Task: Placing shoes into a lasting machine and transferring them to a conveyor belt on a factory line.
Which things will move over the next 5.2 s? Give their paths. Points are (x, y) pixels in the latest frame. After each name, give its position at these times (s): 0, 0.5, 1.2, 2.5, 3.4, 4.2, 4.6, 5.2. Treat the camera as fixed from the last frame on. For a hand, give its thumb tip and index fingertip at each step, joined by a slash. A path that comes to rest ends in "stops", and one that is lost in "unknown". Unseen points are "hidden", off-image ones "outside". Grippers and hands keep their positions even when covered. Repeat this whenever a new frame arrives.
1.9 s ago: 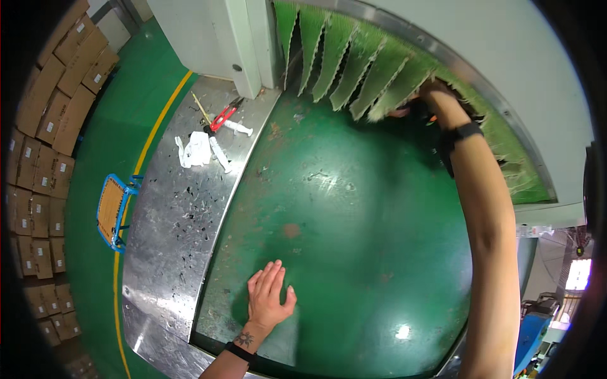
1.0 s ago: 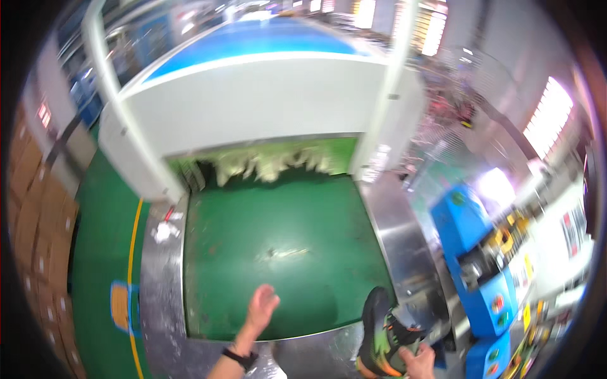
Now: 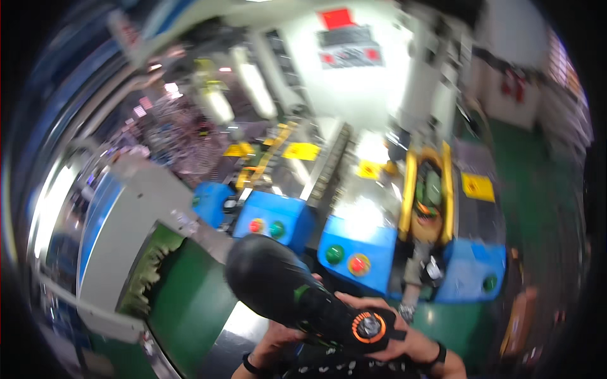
black, green and orange shoe: (303, 298) (397, 281) (507, 283) (407, 184) hidden hidden hidden hidden
black, green and orange shoe: (429, 192) (429, 192) (424, 196) (286, 323) (243, 331) (232, 324) stops
left hand: (317, 332)/(314, 281) (343, 291)/(337, 252) (421, 185)/(426, 180) (263, 348)/(263, 333) (248, 351)/(235, 345) (195, 338)/(188, 336) (194, 345)/(188, 342) (195, 346)/(189, 343)
right hand: (356, 349)/(350, 311) (415, 325)/(423, 290) (503, 331)/(510, 311) (425, 182)/(439, 165) (287, 331)/(284, 324) (174, 296)/(172, 294) (157, 258)/(157, 257) (165, 261)/(165, 259)

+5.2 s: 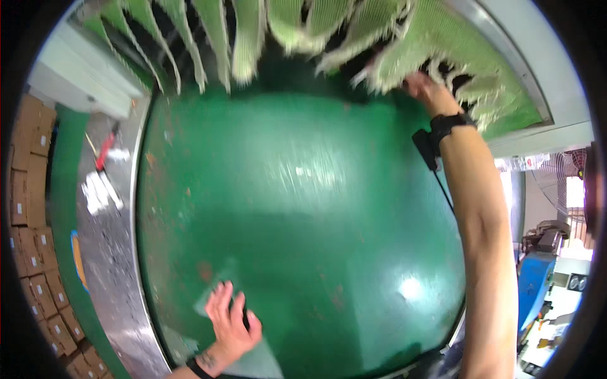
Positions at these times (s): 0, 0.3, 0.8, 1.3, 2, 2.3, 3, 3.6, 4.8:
black, green and orange shoe: (384, 71) (349, 102) (353, 297) outside hidden hidden (507, 377) (551, 328) hidden
black, green and orange shoe: (542, 307) (542, 307) (542, 307) (542, 307) (542, 307) (542, 307) (542, 307) (504, 308) outside
left hand: (248, 314)/(240, 295) (241, 309)/(234, 290) (246, 300)/(240, 282) (268, 315)/(248, 288) unknown
right hand: (374, 54)/(371, 48) (385, 121)/(378, 123) (364, 318)/(389, 268) outside/(345, 365) unknown

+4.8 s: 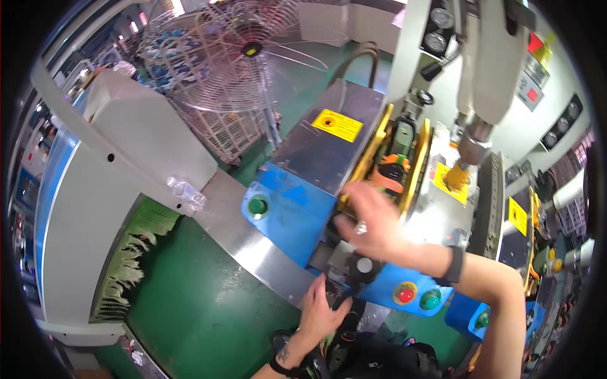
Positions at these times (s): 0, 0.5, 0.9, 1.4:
black, green and orange shoe: (395, 161) (395, 161) (395, 161) (385, 173)
metal slide bar with black knob: (343, 270) (355, 248) (342, 275) (344, 264)
left hand: (344, 301)/(318, 277) (343, 283)/(333, 268) (323, 308)/(311, 293) (325, 317)/(310, 292)
right hand: (347, 214)/(352, 183) (311, 252)/(314, 219) (316, 244)/(323, 222) (382, 172)/(400, 163)

